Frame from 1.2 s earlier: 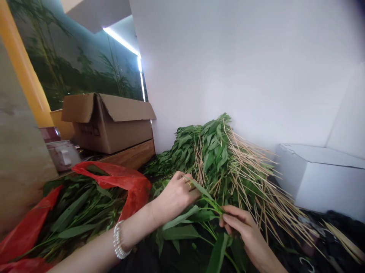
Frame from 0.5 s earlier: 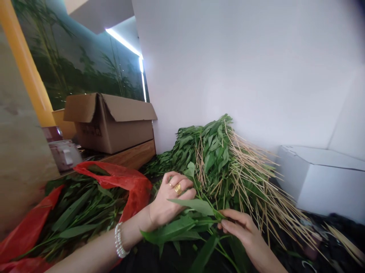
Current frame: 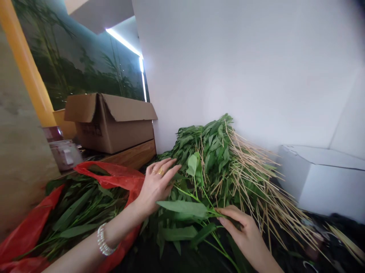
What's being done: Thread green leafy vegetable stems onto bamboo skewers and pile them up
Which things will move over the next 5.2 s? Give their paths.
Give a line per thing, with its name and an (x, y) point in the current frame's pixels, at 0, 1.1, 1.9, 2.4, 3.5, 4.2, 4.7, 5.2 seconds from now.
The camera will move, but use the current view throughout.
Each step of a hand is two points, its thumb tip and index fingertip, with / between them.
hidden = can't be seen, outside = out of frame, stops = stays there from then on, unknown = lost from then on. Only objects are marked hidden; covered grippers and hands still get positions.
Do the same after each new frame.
leafy water spinach stalk: (208, 211) (208, 211) (215, 205) (209, 209) (206, 214) stops
left hand: (173, 179)/(182, 169) (192, 196)/(190, 202) (175, 169)/(177, 173) (197, 193)/(197, 197) (192, 206)/(189, 212) (187, 184)/(190, 187) (192, 183)/(193, 192) (197, 212)/(202, 212)
right hand: (220, 217)/(213, 212) (220, 217)/(213, 210) (228, 212)/(220, 208) (224, 215)/(214, 208) (220, 219)/(211, 213) (224, 216)/(214, 211) stops

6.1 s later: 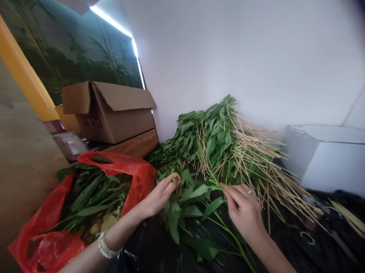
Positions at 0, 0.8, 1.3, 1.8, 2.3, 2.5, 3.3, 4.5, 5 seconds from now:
leafy water spinach stalk: (212, 187) (212, 187) (209, 191) (208, 198) (209, 195) (209, 195) (211, 191) (212, 201) (211, 195)
left hand: (179, 181)/(181, 189) (185, 234)/(187, 232) (174, 179)/(167, 196) (200, 193)/(208, 191) (198, 200)/(195, 196) (196, 196)/(194, 196) (175, 147)/(176, 157) (205, 203)/(203, 198) (184, 166)/(186, 173)
right hand: (226, 192)/(219, 186) (226, 194)/(219, 187) (223, 196)/(218, 196) (221, 203)/(211, 201) (220, 198)/(215, 193) (217, 200)/(212, 197) (219, 196)/(219, 205) (217, 201)/(221, 212) (218, 197)/(220, 208)

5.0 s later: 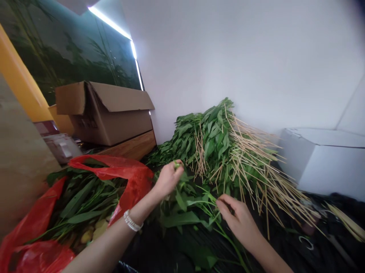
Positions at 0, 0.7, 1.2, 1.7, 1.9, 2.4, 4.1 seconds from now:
leafy water spinach stalk: (209, 199) (205, 202) (212, 204) (215, 205) (215, 200) (210, 200) (214, 195)
left hand: (182, 169)/(183, 176) (191, 175)/(189, 181) (205, 207)/(207, 204) (212, 212)/(210, 206) (212, 205)/(209, 205) (205, 174)/(205, 183) (176, 155)/(170, 149)
right hand: (216, 202)/(218, 213) (216, 203)/(216, 202) (216, 203)/(214, 202) (218, 205)/(219, 214) (219, 202)/(216, 208) (220, 201)/(215, 199) (221, 200)/(219, 197)

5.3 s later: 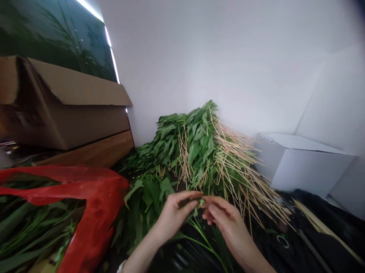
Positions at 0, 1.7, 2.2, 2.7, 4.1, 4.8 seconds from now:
leafy water spinach stalk: (209, 246) (199, 204) (199, 201) (197, 204) (198, 208) (203, 213)
left hand: (200, 202)/(203, 195) (106, 184)/(118, 178) (164, 210)/(169, 213) (114, 201)/(120, 192) (147, 181)/(150, 184) unknown
right hand: (211, 205)/(205, 200) (209, 236)/(213, 237) (203, 223)/(200, 224) (213, 218)/(204, 209) (213, 222)/(203, 212) (206, 220)/(201, 215)

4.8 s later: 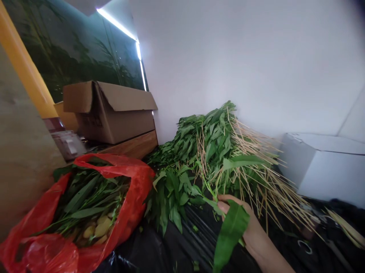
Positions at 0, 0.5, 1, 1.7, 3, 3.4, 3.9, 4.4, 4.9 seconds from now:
leafy water spinach stalk: (217, 201) (214, 204) (210, 207) (211, 194) (208, 203) (212, 198) (210, 203) stops
right hand: (218, 202)/(214, 200) (215, 206)/(212, 206) (214, 203)/(212, 212) (219, 199)/(218, 212) (214, 206)/(214, 218) (220, 202)/(220, 215) (215, 205)/(215, 216) (215, 205)/(216, 219) (212, 208)/(212, 221)

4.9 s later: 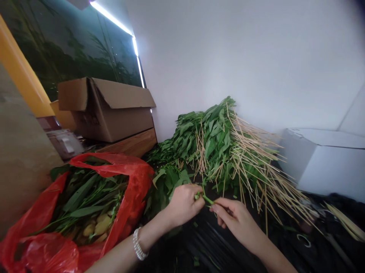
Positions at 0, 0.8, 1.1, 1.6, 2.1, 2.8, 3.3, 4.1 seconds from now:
leafy water spinach stalk: (208, 200) (212, 196) (212, 197) (213, 203) (212, 205) (223, 194) (212, 198) hidden
left hand: (200, 198)/(200, 203) (176, 171)/(177, 172) (171, 172)/(177, 169) (210, 207)/(208, 206) (211, 210)/(207, 213) (175, 157)/(179, 165) (224, 212)/(217, 205) (180, 166)/(173, 151)
right hand: (211, 205)/(211, 217) (217, 201)/(215, 202) (216, 200)/(216, 206) (215, 204)/(216, 216) (214, 203)/(218, 220) (226, 189)/(215, 186) (216, 196)/(210, 188) (219, 191)/(211, 189)

